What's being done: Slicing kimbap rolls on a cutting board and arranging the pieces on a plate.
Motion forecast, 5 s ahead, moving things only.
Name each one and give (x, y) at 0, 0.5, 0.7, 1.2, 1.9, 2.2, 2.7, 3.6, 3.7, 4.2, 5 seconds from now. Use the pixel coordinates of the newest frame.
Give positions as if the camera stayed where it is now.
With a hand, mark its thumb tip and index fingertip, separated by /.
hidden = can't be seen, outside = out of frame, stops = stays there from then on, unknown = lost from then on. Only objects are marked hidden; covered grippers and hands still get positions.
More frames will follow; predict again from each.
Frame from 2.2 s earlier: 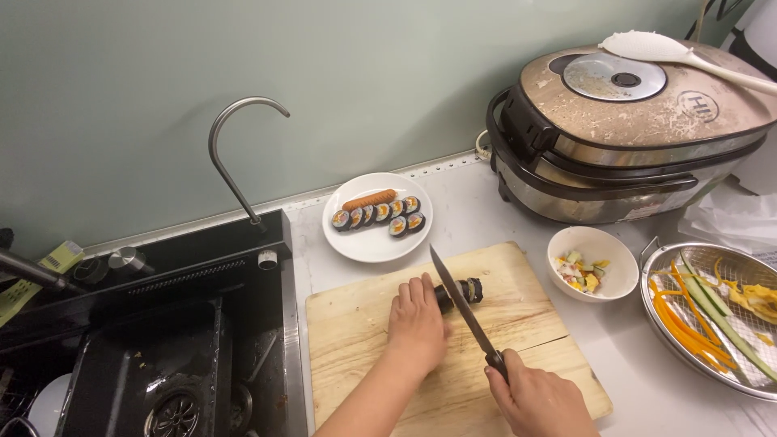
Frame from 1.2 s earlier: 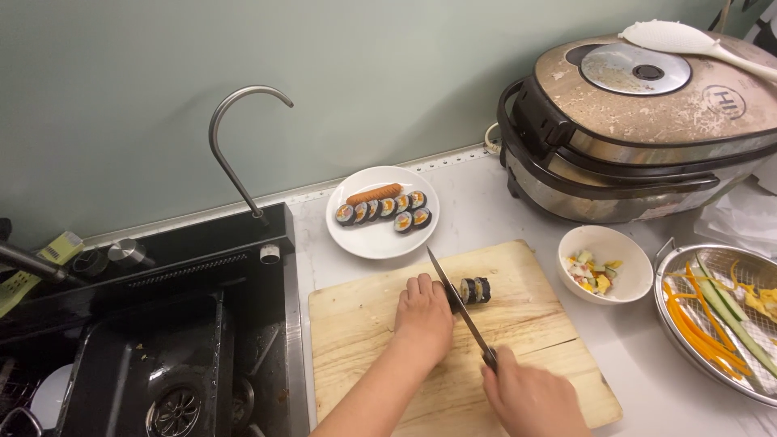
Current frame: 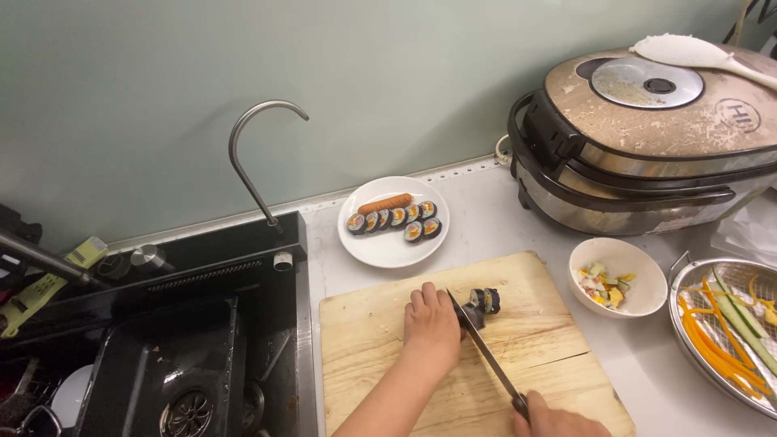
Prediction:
black-handled kitchen knife: (490, 358) (483, 331) (470, 328) (468, 336) (452, 317) (465, 339) (461, 334) (464, 325) (461, 327) (451, 332) (435, 315)
left hand: (449, 335)/(432, 297) (439, 331)/(426, 290) (430, 329)/(425, 290) (431, 331)/(424, 299) (436, 327)/(424, 302) (432, 338)/(422, 302) (434, 330)/(423, 299) (437, 332)/(413, 289) (433, 332)/(410, 289) (424, 328)/(409, 300) (423, 324)/(410, 299)
right hand: (511, 408)/(530, 399) (503, 387)/(525, 389) (494, 382)/(516, 386) (490, 387)/(509, 385) (475, 371)/(496, 370) (483, 382)/(501, 379) (480, 381)/(499, 377) (487, 381)/(510, 385) (485, 382)/(506, 384) (475, 382)/(495, 379) (458, 362)/(477, 363)

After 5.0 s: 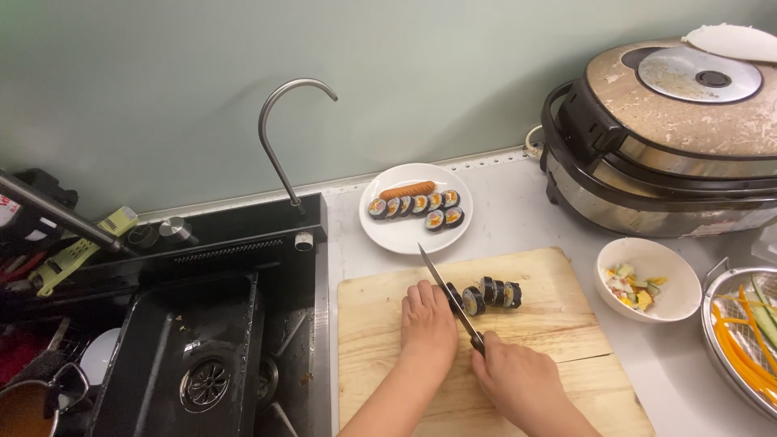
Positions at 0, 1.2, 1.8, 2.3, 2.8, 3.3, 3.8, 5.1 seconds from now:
black-handled kitchen knife: (456, 308) (479, 322) (465, 328) (452, 310) (447, 305) (451, 317) (470, 349) (463, 324)
left hand: (443, 316)/(432, 290) (445, 328)/(425, 291) (439, 321)/(422, 298) (434, 324)/(422, 295) (435, 321)/(424, 296) (433, 325)/(422, 295) (431, 322)/(420, 296) (429, 324)/(416, 283)
right hand: (478, 357)/(497, 359) (497, 376)/(520, 382) (488, 381)/(511, 383) (469, 358)/(490, 362) (467, 356)/(486, 360) (469, 362)/(489, 363) (492, 396)/(512, 395) (484, 378)/(506, 382)

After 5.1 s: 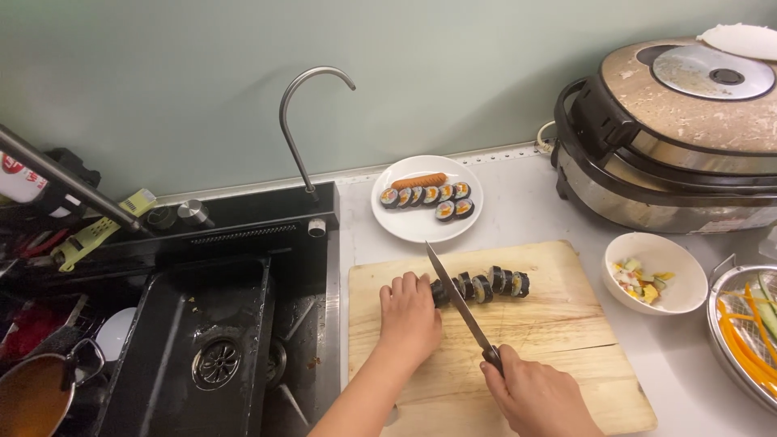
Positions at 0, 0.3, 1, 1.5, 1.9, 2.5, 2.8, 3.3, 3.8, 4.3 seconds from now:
black-handled kitchen knife: (467, 316) (460, 318) (445, 302) (448, 312) (452, 321) (440, 304) (471, 349) (487, 322) (487, 385) hidden
left hand: (434, 314)/(423, 274) (441, 317)/(418, 279) (438, 310)/(419, 287) (427, 311)/(415, 285) (425, 311)/(414, 285) (428, 310)/(415, 285) (427, 312)/(414, 288) (426, 328)/(386, 280) (381, 323)/(375, 278) (413, 324)/(396, 278)
right hand: (487, 367)/(509, 373) (481, 367)/(503, 369) (463, 348)/(484, 353) (465, 355)/(485, 358) (468, 363)/(489, 365) (457, 346)/(476, 349) (490, 388)/(511, 387) (525, 374)/(536, 361) (539, 394)/(534, 369) (481, 325)/(471, 310)

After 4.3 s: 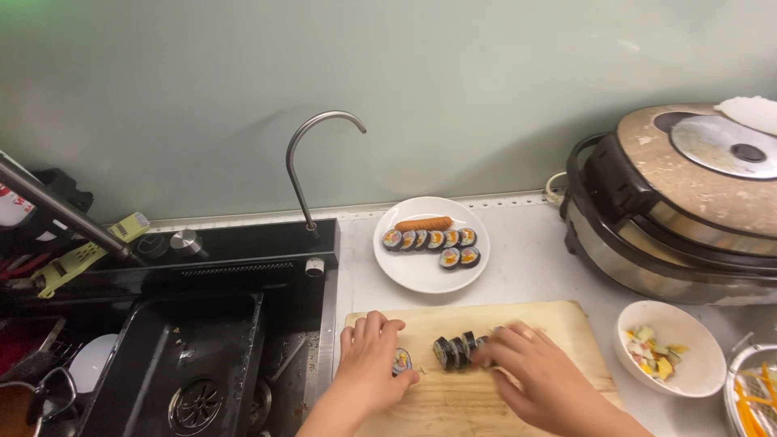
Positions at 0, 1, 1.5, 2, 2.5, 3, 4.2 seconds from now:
kimbap slice: (443, 353) (437, 254) (439, 256) (436, 256) stops
kimbap slice: (458, 352) (458, 352) (458, 352) (458, 352) (457, 355) (423, 256) (416, 256)
left hand: (415, 379)/(399, 325) (418, 261)/(417, 260) (428, 256)/(422, 252) (431, 265)/(425, 251) (412, 300)/(410, 284) (400, 256)/(406, 258) (423, 298)/(420, 284)
right hand: (489, 387)/(479, 369) (441, 272)/(441, 229) (442, 270)/(440, 229) (451, 265)/(440, 237) (474, 373)/(434, 332) (426, 278)/(421, 234) (468, 356)/(446, 318)

